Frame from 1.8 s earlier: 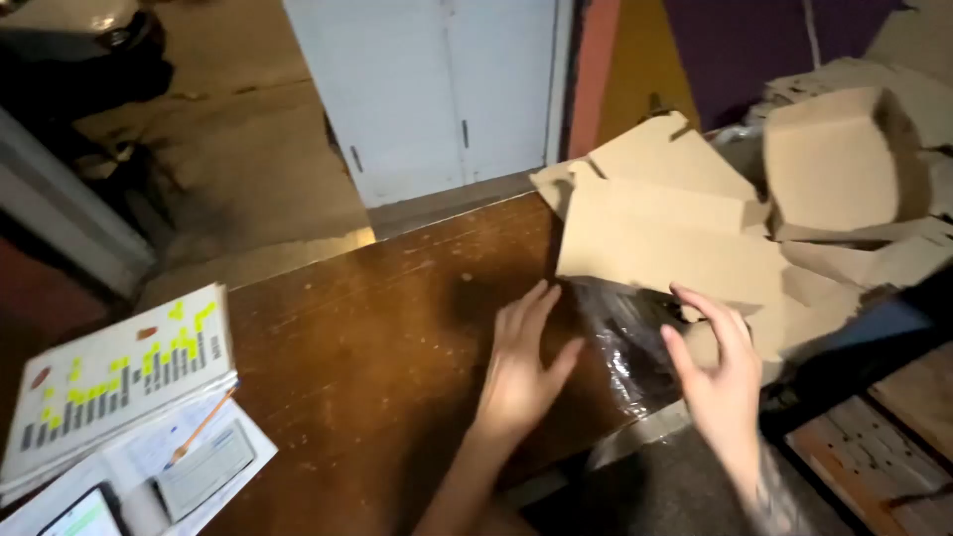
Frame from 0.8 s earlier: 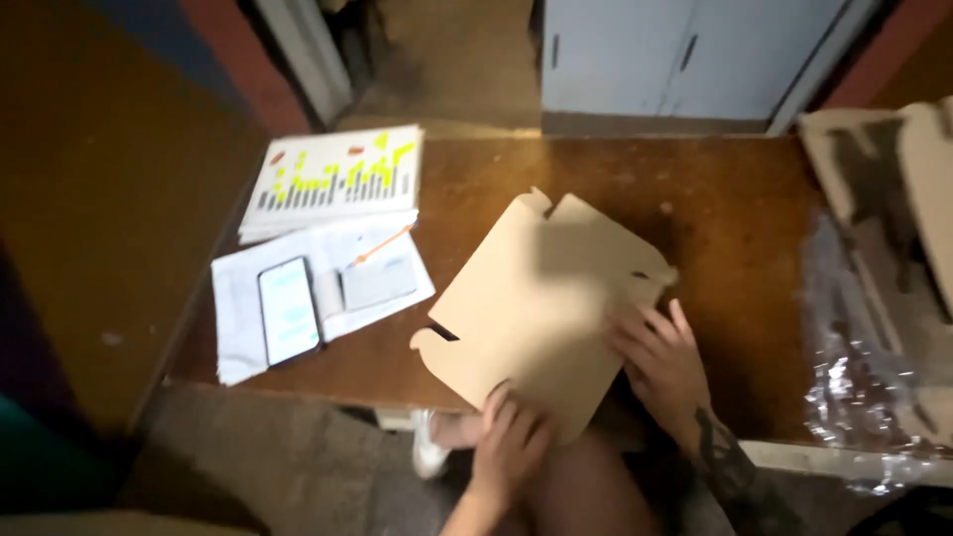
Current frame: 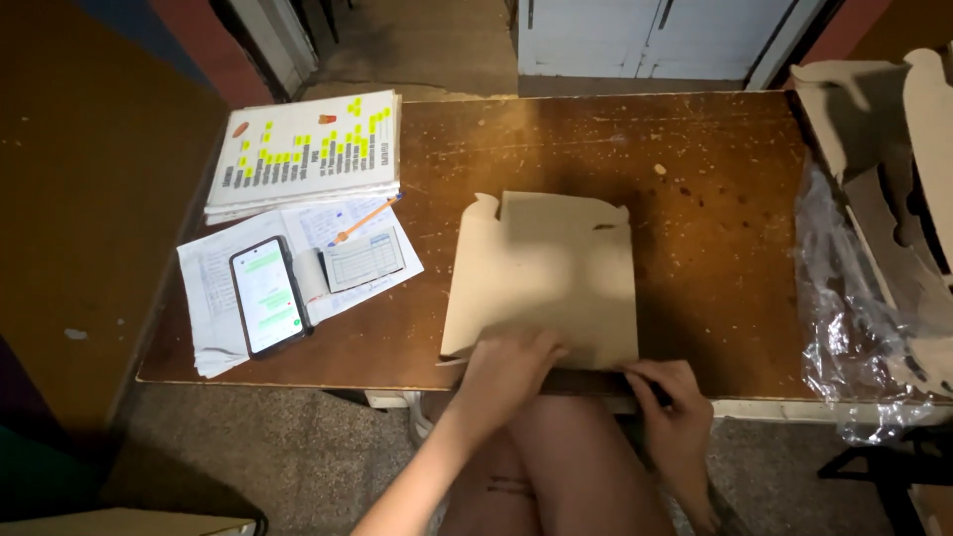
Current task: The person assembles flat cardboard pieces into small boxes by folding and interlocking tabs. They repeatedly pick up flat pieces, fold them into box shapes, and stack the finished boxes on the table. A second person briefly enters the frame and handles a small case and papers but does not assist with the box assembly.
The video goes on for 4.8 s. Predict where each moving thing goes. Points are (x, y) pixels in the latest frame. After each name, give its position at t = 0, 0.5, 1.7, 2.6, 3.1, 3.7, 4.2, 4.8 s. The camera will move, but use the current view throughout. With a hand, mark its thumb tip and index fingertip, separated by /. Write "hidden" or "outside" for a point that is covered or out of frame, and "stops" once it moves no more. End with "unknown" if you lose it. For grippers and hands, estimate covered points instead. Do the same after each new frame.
cardboard blank folded into a box base: (542, 283) (529, 275) (590, 303) (579, 297) (562, 317) (564, 320) (557, 320) (587, 308)
left hand: (564, 352)/(555, 346) (556, 343)/(553, 347) (589, 411)/(607, 371) (621, 332)/(605, 339) (616, 360)/(620, 354) (612, 381)/(615, 365) (628, 357)/(626, 360) (590, 435)/(612, 359)
right hand: (632, 373)/(626, 368) (599, 361)/(587, 350) (667, 406)/(668, 390) (700, 367)/(696, 363) (675, 358)/(677, 348) (672, 363)/(671, 358) (651, 359)/(663, 361) (661, 363)/(638, 312)

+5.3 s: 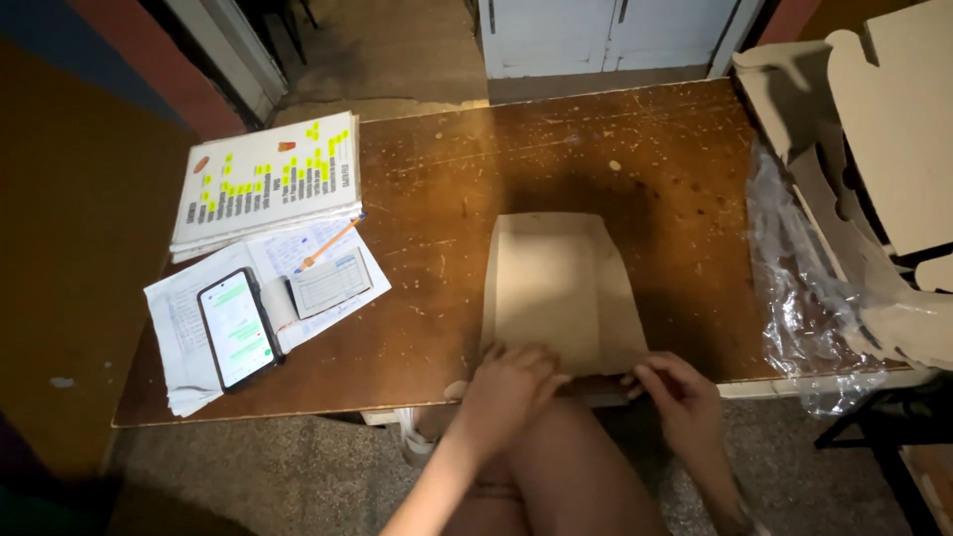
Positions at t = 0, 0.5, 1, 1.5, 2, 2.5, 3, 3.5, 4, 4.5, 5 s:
cardboard blank folded into a box base: (558, 298) (557, 279) (547, 269) (560, 243) (545, 251) (539, 249) (539, 257) (528, 283) (524, 283) (492, 278) (485, 273)
left hand: (567, 380)/(557, 368) (571, 348)/(561, 360) (568, 353)/(559, 356) (558, 333)/(556, 325) (543, 326)/(552, 317) (556, 361)/(540, 337) (540, 317)/(527, 310) (564, 325)/(550, 329) (564, 323)/(553, 329) (530, 316)/(532, 318) (528, 316)/(543, 311)
right hand: (640, 370)/(631, 368) (616, 362)/(613, 353) (608, 341)/(615, 345) (615, 313)/(626, 316) (602, 321)/(603, 323) (620, 294)/(622, 276) (586, 349)/(593, 340) (623, 330)/(624, 331) (608, 332)/(611, 332) (569, 330)/(578, 332) (562, 340)/(557, 325)

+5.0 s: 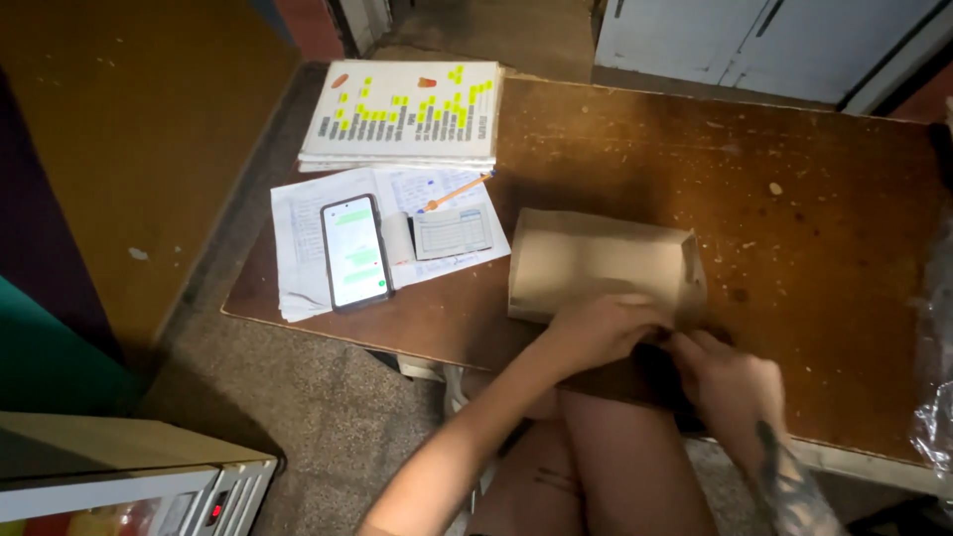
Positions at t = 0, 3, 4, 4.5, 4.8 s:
cardboard blank folded into a box base: (603, 268) (620, 248) (620, 248) hidden hidden
folded cardboard box lid: hidden (750, 360) (734, 328) (655, 303) (648, 309)
left hand: (654, 326)/(670, 325) (558, 344)/(540, 308) (677, 433)/(662, 372) (616, 418)/(608, 308) (623, 392)/(572, 309)
right hand: (675, 360)/(672, 343) outside (813, 352)/(838, 305) (712, 272)/(702, 275) (711, 291)/(692, 292)

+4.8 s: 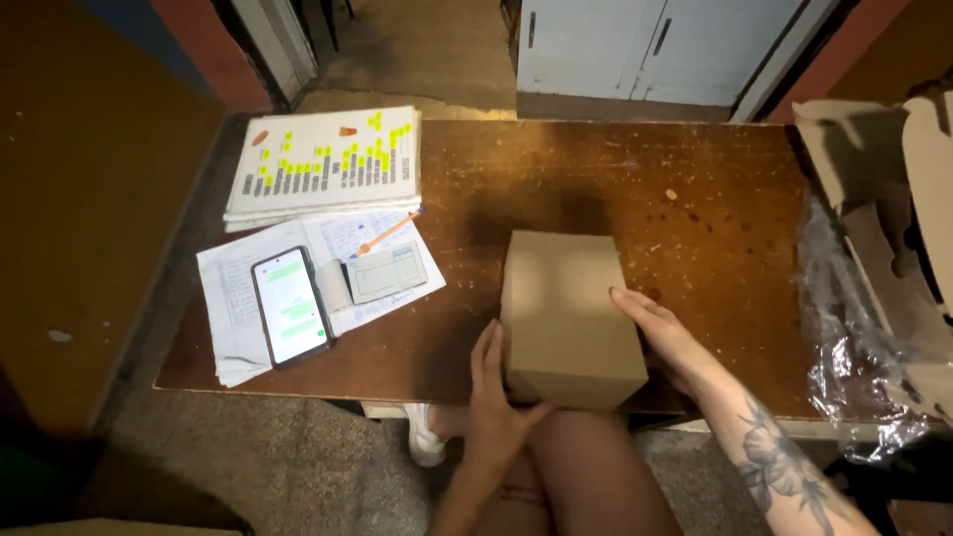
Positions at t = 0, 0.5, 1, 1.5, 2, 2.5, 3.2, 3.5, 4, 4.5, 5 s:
folded cardboard box lid: (569, 316) (572, 310) (587, 308) (590, 302) (583, 302) (577, 308) (627, 297) (633, 299) (633, 298) (611, 297) (565, 302)
left hand: (558, 396)/(500, 326) (540, 388)/(484, 337) (542, 378)/(535, 344) (546, 372)/(534, 333) (519, 350)/(517, 314) (536, 365)/(523, 322) (587, 387)/(592, 360) (589, 386)/(599, 357) (608, 394)/(624, 348) (567, 396)/(565, 343) (524, 361)/(507, 325)
right hand: (617, 291)/(607, 293) (612, 329)/(606, 313) (648, 325)/(620, 332) (646, 325)/(620, 332) (636, 331)/(612, 331) (626, 337)/(603, 339) (607, 401)/(642, 343) (604, 393)/(650, 343) (614, 398)/(655, 343) (588, 420)/(647, 333) (592, 413)/(589, 359)

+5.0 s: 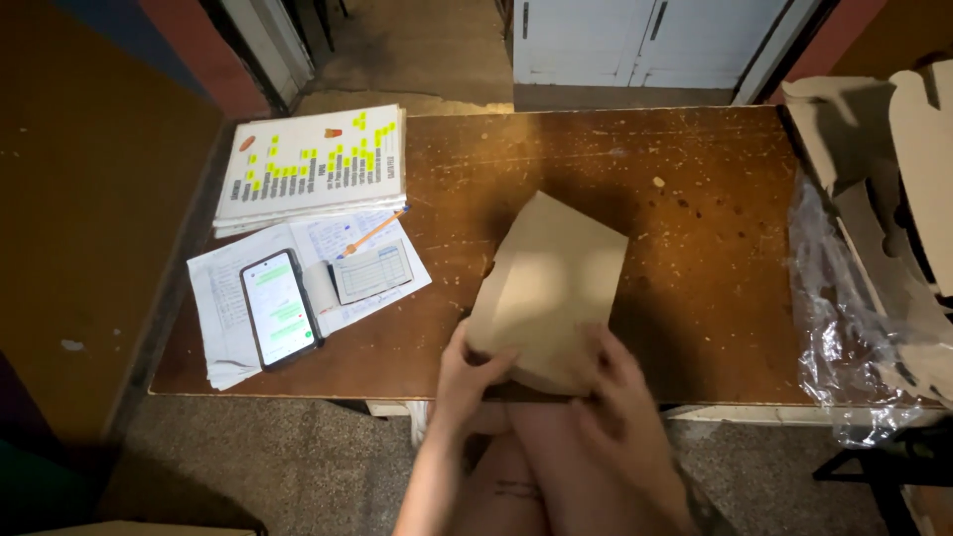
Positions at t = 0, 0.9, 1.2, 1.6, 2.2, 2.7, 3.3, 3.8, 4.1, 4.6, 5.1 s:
folded cardboard box lid: (551, 292) (575, 307) (558, 312) (532, 267) (451, 138) stops
flat cardboard blank with hooked tabs: (925, 171) (925, 171) (925, 171) (925, 171) (925, 171) (925, 171) (935, 194) outside (718, 263) (581, 321) (595, 313)
left hand: (515, 352)/(498, 317) (545, 355)/(479, 247) (544, 328)/(517, 270) (508, 316)/(466, 268) (448, 197)/(411, 123) (606, 315)/(588, 209) (678, 469)/(679, 362) (652, 458)/(648, 368) (648, 434)/(644, 356) (549, 431)/(539, 386) (562, 423)/(563, 389)
right hand: (582, 401)/(577, 348) (616, 352)/(662, 250) (604, 333)/(608, 285) (575, 329)/(597, 276) (470, 151)/(491, 156) (671, 267)/(691, 221) outside outside (884, 314)/(887, 328) (648, 350)/(670, 298) (640, 427)/(623, 375)

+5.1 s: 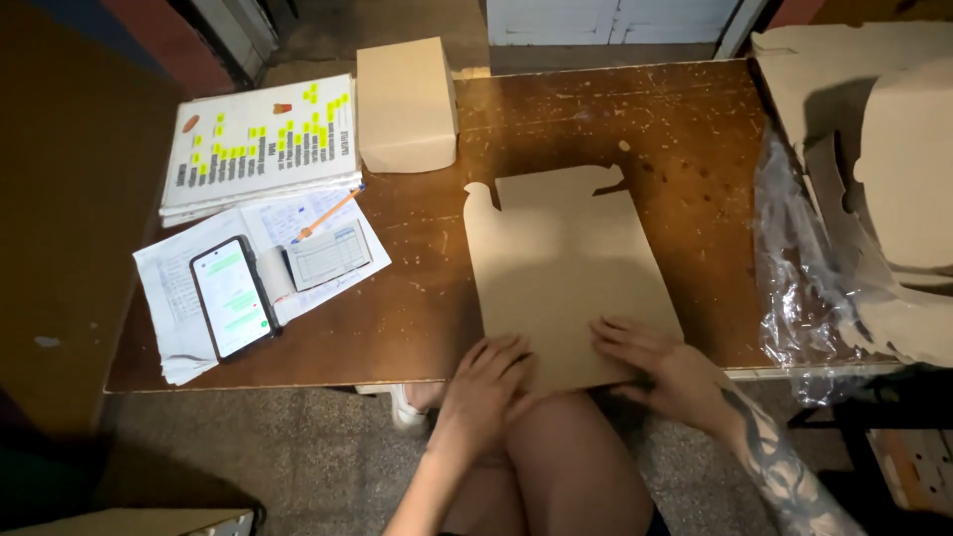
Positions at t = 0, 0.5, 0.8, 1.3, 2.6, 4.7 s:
partly folded cardboard lid: (910, 171) (910, 171) (910, 171) (910, 171) (910, 171) outside
left hand: (533, 392)/(534, 358) (534, 330)/(513, 325) (534, 331)/(514, 320) (548, 387)/(543, 373) (597, 386)/(579, 357) (547, 381)/(565, 344)
right hand: (611, 391)/(593, 341) (596, 335)/(599, 319) (593, 332)/(592, 319) (611, 390)/(603, 370) (608, 399)/(615, 345) outside

